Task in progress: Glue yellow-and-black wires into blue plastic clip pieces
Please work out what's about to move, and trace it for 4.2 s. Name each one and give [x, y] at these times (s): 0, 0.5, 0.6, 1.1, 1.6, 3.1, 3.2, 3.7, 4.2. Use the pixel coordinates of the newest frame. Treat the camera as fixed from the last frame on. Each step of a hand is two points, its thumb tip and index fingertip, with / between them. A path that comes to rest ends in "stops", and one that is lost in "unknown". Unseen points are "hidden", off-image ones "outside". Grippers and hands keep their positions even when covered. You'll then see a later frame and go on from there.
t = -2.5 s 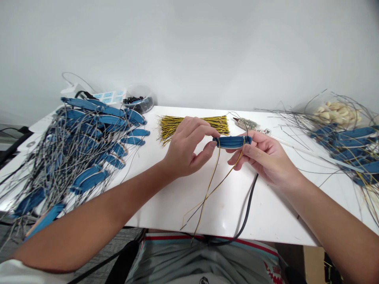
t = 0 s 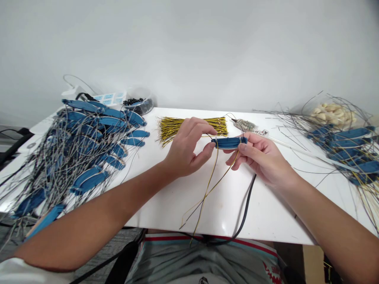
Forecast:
left hand: [214, 144]/[217, 137] [213, 145]/[217, 137] [213, 145]/[217, 138] [213, 145]/[218, 136] [214, 144]/[217, 134] [215, 143]/[217, 132] [216, 142]/[215, 134] [220, 145]/[218, 145] [202, 108]/[195, 113]

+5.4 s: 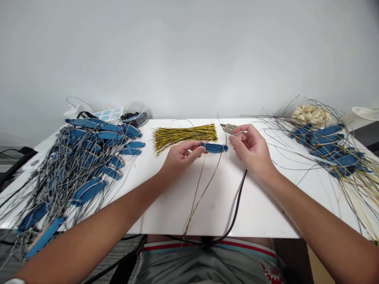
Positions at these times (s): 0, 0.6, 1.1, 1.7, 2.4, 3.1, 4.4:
blue plastic clip with yellow-and-black wires: [214, 148] [219, 160] [218, 159] [218, 159] [210, 145] [213, 145] [204, 151]
left hand: [205, 149]/[206, 147] [212, 158]/[212, 157] [210, 156]/[210, 156] [209, 156]/[209, 157] [198, 146]/[200, 142] [198, 150]/[201, 139] [197, 144]/[196, 141]
right hand: [230, 137]/[233, 133] [221, 150]/[222, 153] [223, 152]/[224, 156] [288, 109]/[283, 127] [229, 136]/[225, 138] [223, 152]/[216, 141] [210, 165]/[208, 152]

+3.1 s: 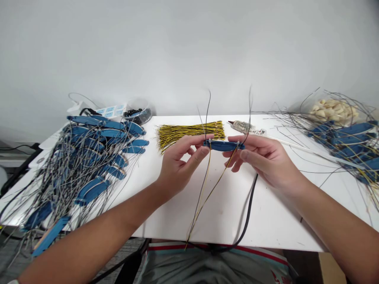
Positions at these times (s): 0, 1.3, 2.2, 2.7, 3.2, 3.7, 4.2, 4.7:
blue plastic clip with yellow-and-black wires: [224, 145] [213, 151] [213, 150] [212, 151] [214, 150] [213, 151] [215, 151] [210, 155]
left hand: [207, 150]/[210, 137] [205, 143]/[204, 140] [203, 143]/[206, 141] [203, 143]/[207, 143] [202, 145]/[205, 147] [204, 141]/[205, 147] [205, 142]/[207, 147] [215, 154]/[215, 152]
right hand: [237, 154]/[228, 141] [220, 167]/[217, 152] [223, 165]/[221, 152] [223, 165]/[220, 154] [223, 160]/[223, 152] [222, 162]/[222, 152] [223, 159]/[224, 151] [219, 165]/[218, 156]

